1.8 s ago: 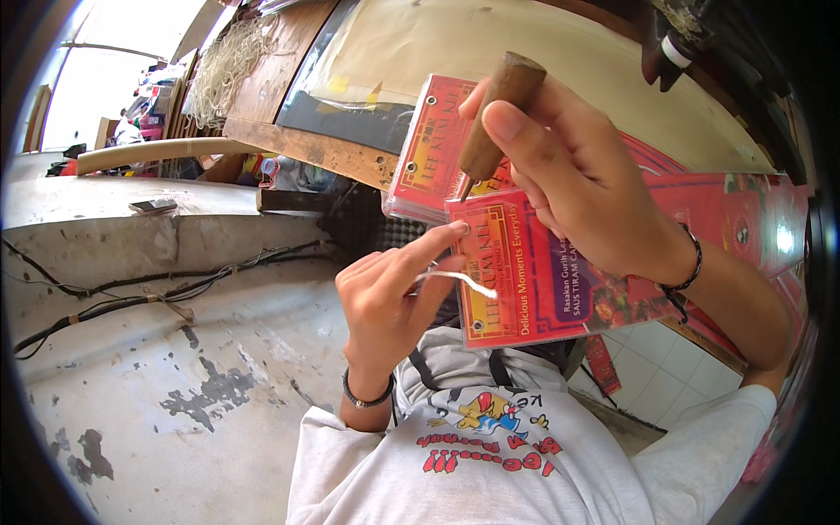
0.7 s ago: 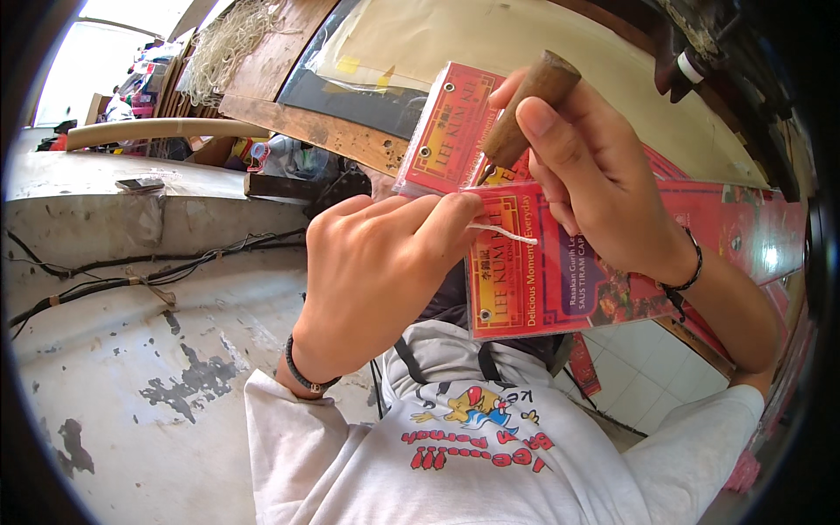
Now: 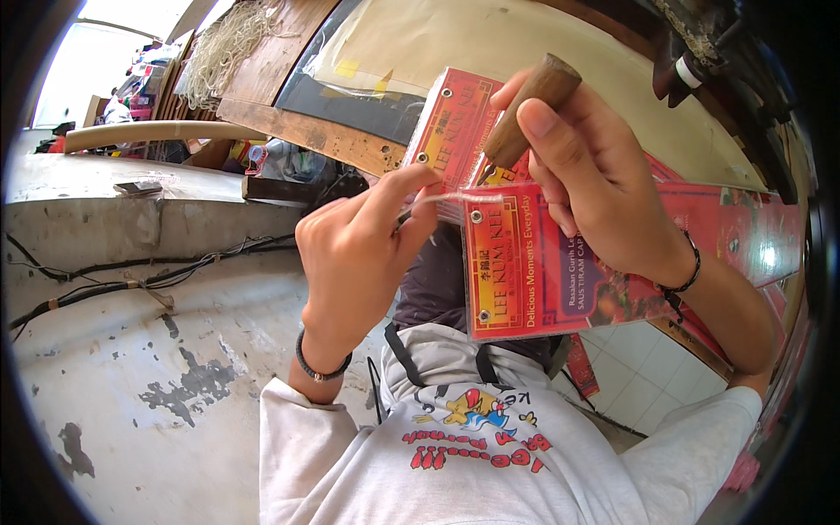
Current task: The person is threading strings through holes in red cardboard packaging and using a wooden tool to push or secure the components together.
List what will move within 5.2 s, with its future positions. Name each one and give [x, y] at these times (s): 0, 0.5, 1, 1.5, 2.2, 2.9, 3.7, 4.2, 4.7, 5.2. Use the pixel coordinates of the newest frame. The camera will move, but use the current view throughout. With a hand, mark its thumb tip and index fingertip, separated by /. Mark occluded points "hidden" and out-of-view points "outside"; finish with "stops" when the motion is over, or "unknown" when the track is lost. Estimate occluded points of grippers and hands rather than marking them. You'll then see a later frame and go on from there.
wooden-handled awl: [528, 115] [526, 148] [526, 201] [531, 148] [514, 143] [529, 295] [517, 290] [511, 285] [549, 259] [510, 141]
long red laminated display card: [617, 283] [619, 293] [601, 270] [599, 282] [619, 299] [638, 265] [655, 253] [636, 294] [628, 268] [628, 270]
white string: [453, 197] [482, 295] [484, 292] [504, 308] [487, 273] [467, 305] [481, 308] [481, 313] [484, 306] [482, 289]
left hand: [434, 212]/[430, 184] [484, 289]/[482, 241] [482, 289]/[498, 243] [497, 307]/[501, 269] [461, 259]/[480, 237] [472, 327]/[479, 294] [488, 336]/[504, 316] [475, 353]/[493, 334] [485, 334]/[494, 325] [502, 314]/[522, 309]
right hand: [530, 108]/[493, 104] [515, 157]/[499, 147] [502, 237]/[494, 176] [538, 188]/[517, 117] [518, 162]/[495, 112] [515, 332]/[508, 287] [518, 302]/[507, 261] [513, 300]/[498, 262] [548, 240]/[520, 217] [531, 132]/[507, 116]

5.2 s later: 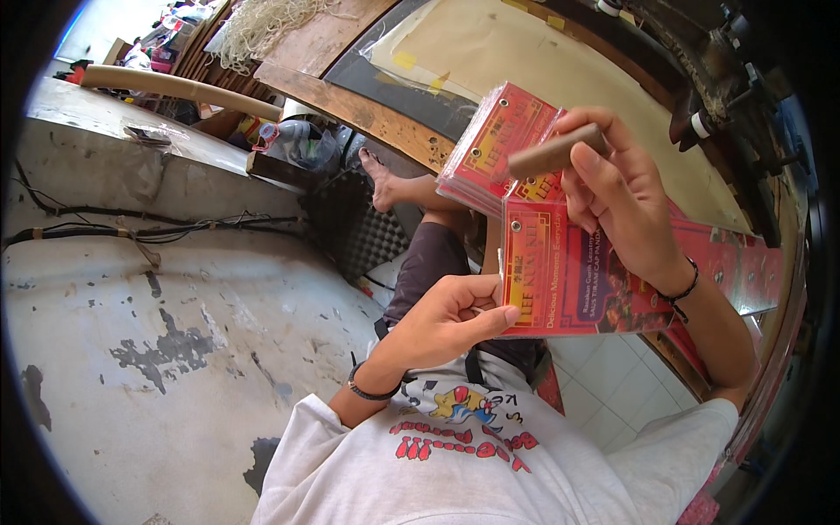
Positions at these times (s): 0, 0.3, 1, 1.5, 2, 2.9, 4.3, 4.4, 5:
wooden-handled awl: [556, 152] [571, 112] [523, 127] stops
white string: [500, 282] [496, 290] [440, 255] [513, 252] [445, 216] [468, 239] [501, 251] [492, 250] [509, 227]
left hand: [519, 306]/[533, 306] [511, 312]/[507, 323] [444, 274]/[456, 292] [495, 267]/[498, 273] [338, 248]/[337, 260] [427, 246]/[423, 250] [523, 271]/[501, 249] [528, 273]/[505, 237] [497, 274]/[489, 265]
right hand: [578, 147]/[557, 132] [582, 133]/[580, 98] [563, 165]/[548, 144] [529, 224]/[507, 210] [551, 180]/[546, 160] [534, 224]/[511, 205] [524, 260]/[512, 238] [529, 253]/[515, 237] [549, 189]/[534, 174]

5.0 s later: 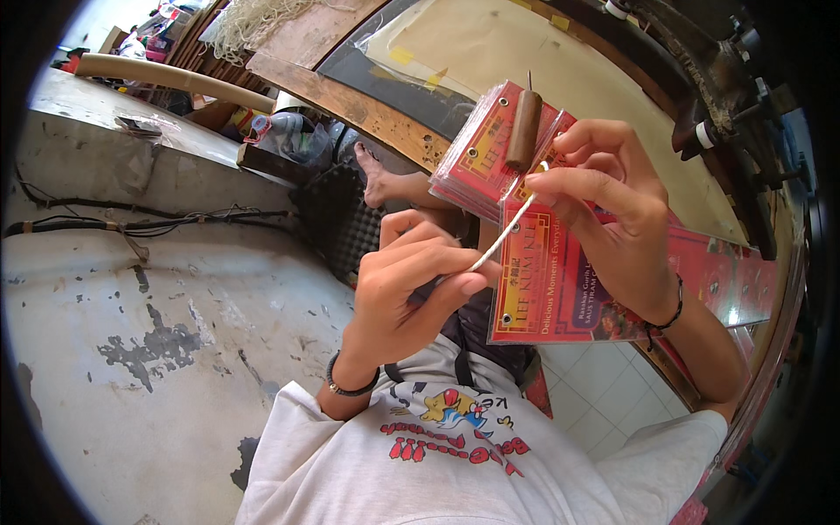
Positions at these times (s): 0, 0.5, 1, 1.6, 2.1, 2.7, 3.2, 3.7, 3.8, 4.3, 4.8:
long red laminated display card: [610, 302] [611, 310] [612, 333] [610, 336] [602, 333] [604, 332] [604, 332] [594, 332] stops
white string: [505, 232] [499, 259] [502, 281] [505, 297] [509, 302] [508, 306] [500, 292] [472, 263] [470, 265] [479, 256] [465, 257]
left hand: [491, 281]/[482, 271] [493, 267]/[494, 242] [498, 283]/[500, 242] [503, 286]/[506, 250] [510, 287]/[513, 243] [509, 280]/[512, 238] [504, 255]/[513, 242] [442, 267]/[447, 250] [459, 272]/[464, 246] [471, 255]/[479, 244] [442, 256]/[446, 250]
right hand: [547, 194]/[534, 178] [533, 214]/[525, 201] [537, 249]/[527, 237] [540, 256]/[539, 249] [540, 260]/[540, 252] [536, 260]/[533, 252] [545, 246]/[527, 238] [551, 237]/[524, 233] [549, 240]/[525, 233] [546, 243]/[523, 234] [514, 268]/[503, 247]

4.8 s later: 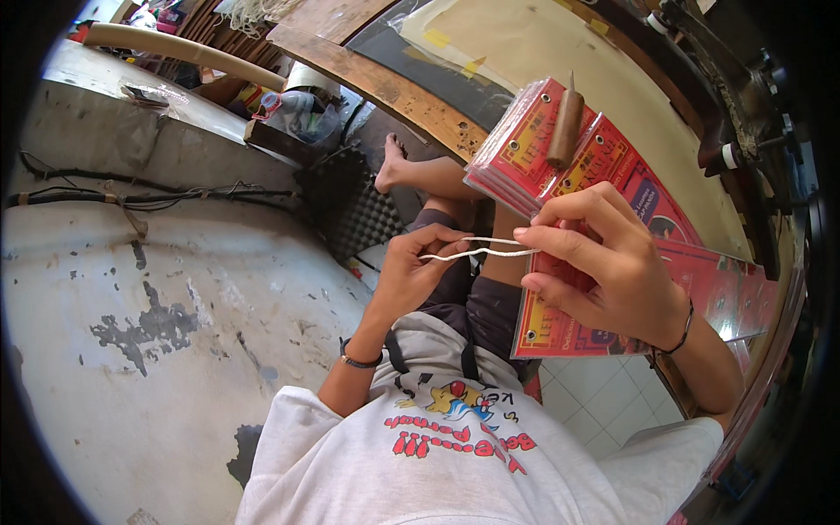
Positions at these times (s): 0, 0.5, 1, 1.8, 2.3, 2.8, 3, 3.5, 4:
long red laminated display card: [617, 339] [624, 326] [624, 327] [656, 284] [660, 277] [662, 277] [667, 275] stops
white string: [488, 251] [515, 269] [496, 236] [550, 254] [550, 266] [547, 271] stops
left hand: [461, 248]/[463, 242] [452, 247]/[457, 242] [389, 220]/[391, 222] [426, 271]/[423, 244] [508, 333]/[517, 315] [514, 341]/[529, 321] [514, 341]/[528, 325] [513, 335]/[528, 320] [518, 359]/[539, 333]
right hand: [543, 266]/[538, 244] [560, 256]/[564, 248] [561, 261]/[548, 231] [545, 323]/[540, 317] [547, 337]/[543, 320] [551, 336]/[546, 324] [549, 331]/[552, 324] [550, 335]/[540, 326] [547, 346]/[529, 346]

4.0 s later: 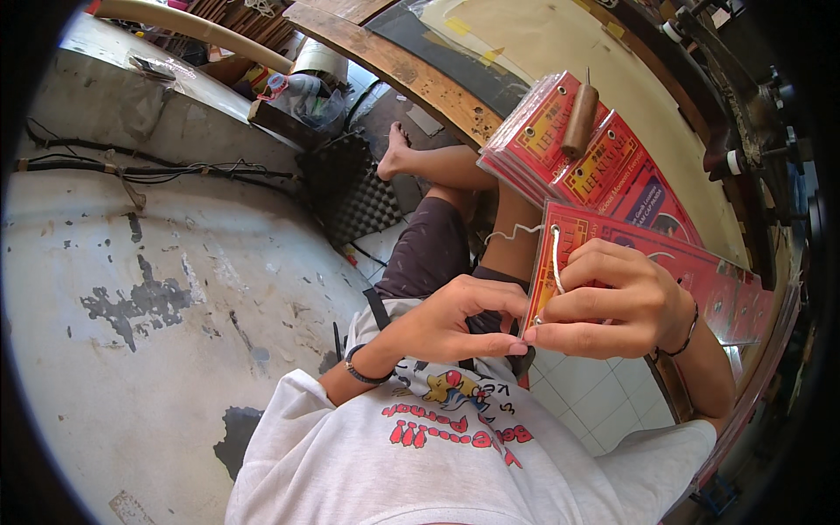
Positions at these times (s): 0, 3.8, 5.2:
long red laminated display card: [675, 269] [726, 271] [712, 201]
white string: [556, 262] [664, 217] [615, 172]
left hand: [520, 348]/[543, 322] [608, 219]/[646, 217] [656, 129]/[669, 123]

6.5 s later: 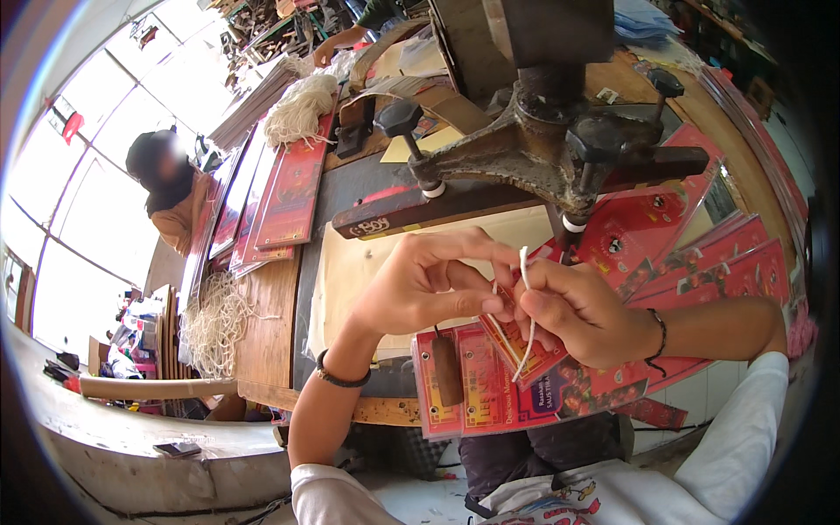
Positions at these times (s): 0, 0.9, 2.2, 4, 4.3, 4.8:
long red laminated display card: [588, 269] [582, 277] [601, 266] [598, 256] stops
white string: [530, 328] [551, 345] [521, 325] [517, 347] [518, 345] [530, 366]
left hand: [487, 308]/[513, 249] [506, 337]/[531, 315] [495, 290]/[509, 251] [500, 289]/[513, 264] [497, 295]/[493, 282] [495, 327]/[508, 309]
right hand: [522, 302]/[522, 314] [544, 423]/[548, 431] [520, 303]/[512, 309] [502, 300]/[501, 282] [504, 309]/[505, 287] [501, 336]/[508, 309]

